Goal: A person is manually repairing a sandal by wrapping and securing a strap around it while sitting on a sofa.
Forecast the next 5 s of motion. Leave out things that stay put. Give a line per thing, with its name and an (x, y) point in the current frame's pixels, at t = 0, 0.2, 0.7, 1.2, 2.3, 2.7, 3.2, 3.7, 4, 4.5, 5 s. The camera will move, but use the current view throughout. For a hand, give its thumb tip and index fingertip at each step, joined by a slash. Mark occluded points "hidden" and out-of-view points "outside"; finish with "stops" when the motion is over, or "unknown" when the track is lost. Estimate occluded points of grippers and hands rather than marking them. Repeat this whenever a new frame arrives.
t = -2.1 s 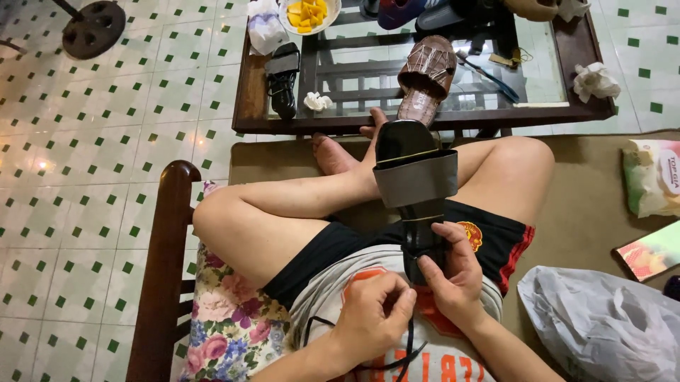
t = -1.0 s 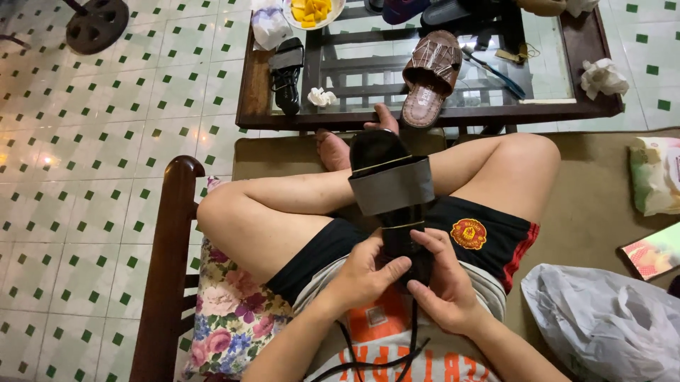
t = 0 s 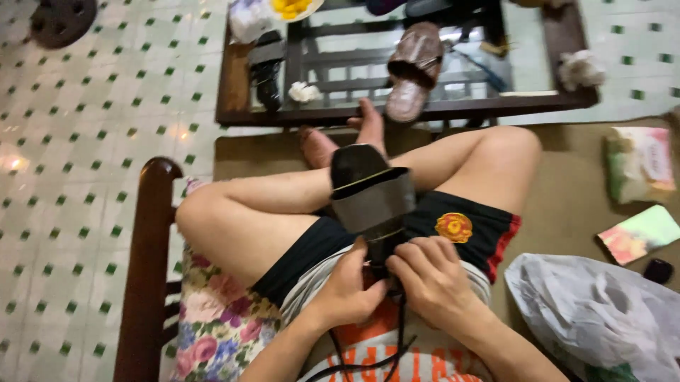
black sandal with grey band: (374, 210) (368, 207) (359, 210) (383, 218) (332, 209) (314, 219) (345, 224) (350, 223) (387, 221) (414, 215) (416, 215)
long thin black strap: (399, 334) (420, 337) (429, 345) (395, 345) (551, 157) (567, 137) (502, 178) stops
left hand: (389, 277)/(389, 247) (390, 274)/(386, 253) (378, 264)/(376, 252) (378, 276)/(383, 258) (336, 257)/(335, 252) (325, 262)/(325, 254) (314, 249)/(346, 251) (345, 274)/(356, 241) (375, 280)/(366, 231) (378, 267)/(371, 271) (376, 289)/(368, 294)

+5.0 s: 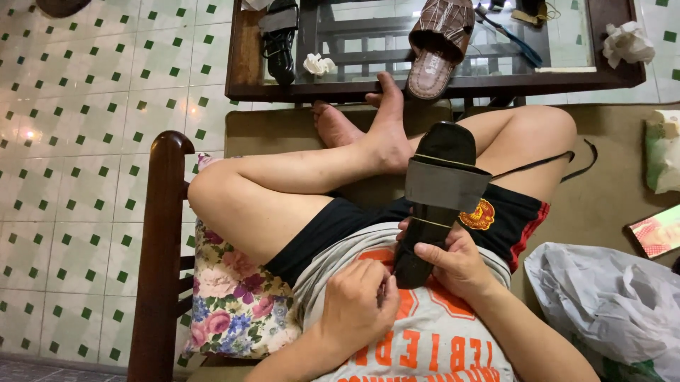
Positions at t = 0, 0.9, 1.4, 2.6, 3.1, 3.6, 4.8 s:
black sandal with grey band: (438, 204) (440, 206) (447, 216) (439, 220) (442, 220) (441, 221) (440, 228)
left hand: (392, 281)/(384, 286) (402, 279)/(394, 285) (423, 278)/(423, 261) (426, 281)/(429, 277) (425, 279)/(425, 274) (425, 281)/(422, 277) (414, 283)/(414, 282)
right hand: (418, 248)/(409, 222) (436, 260)/(414, 223) (464, 261)/(443, 241) (449, 274)/(420, 236) (453, 275)/(423, 233) (452, 277)/(423, 235) (441, 285)/(424, 237)

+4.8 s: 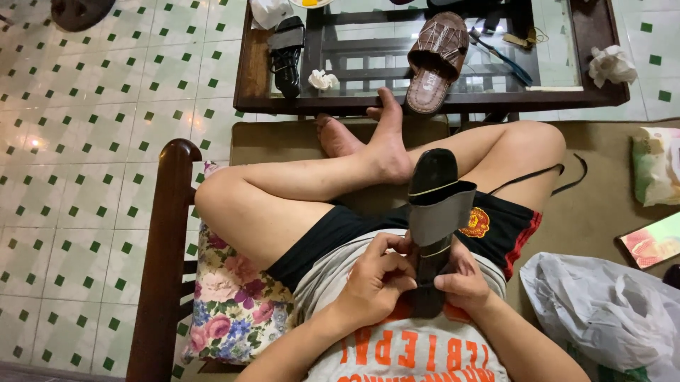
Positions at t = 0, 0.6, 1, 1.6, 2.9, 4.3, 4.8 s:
black sandal with grey band: (437, 228) (456, 220) (451, 219) (438, 217) (402, 217) (172, 240) (293, 210)
long thin black strap: (528, 177) (525, 175) (528, 175) (536, 173) (502, 191) hidden hidden
left hand: (412, 281)/(412, 279) (440, 294)/(431, 272) (420, 275)/(418, 268) (406, 261)/(403, 267) (390, 246)/(382, 265) (178, 272)/(181, 252) (320, 231)/(309, 226)
right hand: (437, 282)/(421, 237) (465, 263)/(434, 232) (449, 271)/(420, 227) (429, 266)/(429, 228) (440, 250)/(435, 247) unknown

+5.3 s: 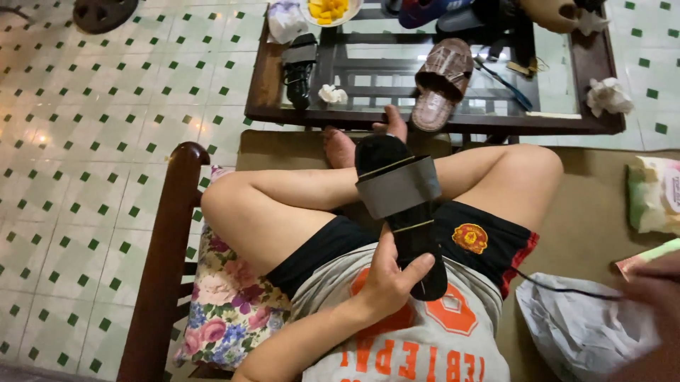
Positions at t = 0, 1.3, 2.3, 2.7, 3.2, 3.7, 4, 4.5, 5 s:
black sandal with grey band: (403, 210) (417, 242) (405, 241) (409, 243) (415, 250) (421, 249) (424, 249) (429, 247) (421, 229)
long thin black strap: hidden (487, 272) (479, 263) (495, 277) (449, 278) (450, 280) (457, 277) (462, 276) (592, 227)
left hand: (431, 252)/(417, 228) (429, 274)/(431, 264) (428, 286)/(420, 284) (425, 290)/(427, 286) (431, 290)/(436, 294) (439, 290)/(447, 292) (437, 291)/(449, 294) (446, 294)/(455, 293) (431, 263)/(432, 265)

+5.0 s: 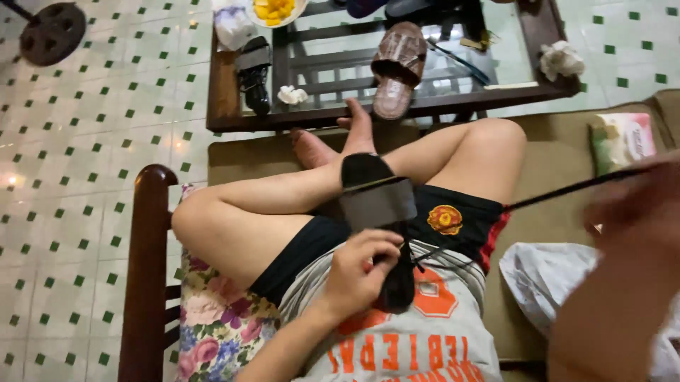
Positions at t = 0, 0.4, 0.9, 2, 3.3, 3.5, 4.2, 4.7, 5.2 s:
black sandal with grey band: (381, 223) (357, 226) (361, 234) (359, 243) (362, 240) (361, 240) (362, 243) stops
long thin black strap: (542, 197) (517, 184) (458, 176) (453, 184) (448, 191) stops
left hand: (396, 256)/(396, 257) (360, 262)/(359, 263) (364, 271)/(363, 271) (357, 275)/(361, 270) (358, 275)/(361, 269) (364, 278)/(362, 270) (368, 283)/(368, 275) (371, 279)/(363, 276) (342, 281)/(329, 269)
right hand: (652, 205)/(623, 171) (610, 134)/(605, 127) (391, 252)/(393, 266) (386, 264)/(382, 247) (396, 263)/(395, 252) (398, 264)/(399, 263) (388, 274)/(390, 284) (382, 286)/(384, 287) (381, 286)/(391, 292)

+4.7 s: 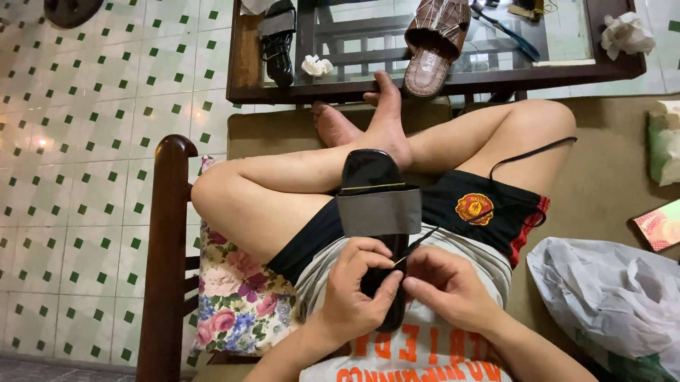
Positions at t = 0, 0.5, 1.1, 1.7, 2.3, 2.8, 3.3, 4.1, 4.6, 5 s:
black sandal with grey band: (380, 231) (382, 233) (382, 232) (396, 239) (408, 244) (409, 246) (408, 247) (416, 249) (412, 252) (407, 253)
left hand: (397, 272)/(389, 269) (365, 271)/(351, 257) (396, 279)/(389, 254) (385, 276)/(392, 269) (399, 284)/(400, 274) (404, 287)/(401, 275) (397, 279)/(397, 276) (407, 285)/(409, 273) (415, 292)/(418, 277) (417, 295)/(414, 282)
right hand: (407, 279)/(408, 279) (404, 277)/(415, 284) (412, 265)/(417, 282) (420, 282)/(413, 266) (454, 256)/(444, 243) (450, 256)/(463, 275) (470, 267)/(466, 271) (475, 265)/(476, 274) (474, 270)/(476, 280) (470, 265)/(476, 272)

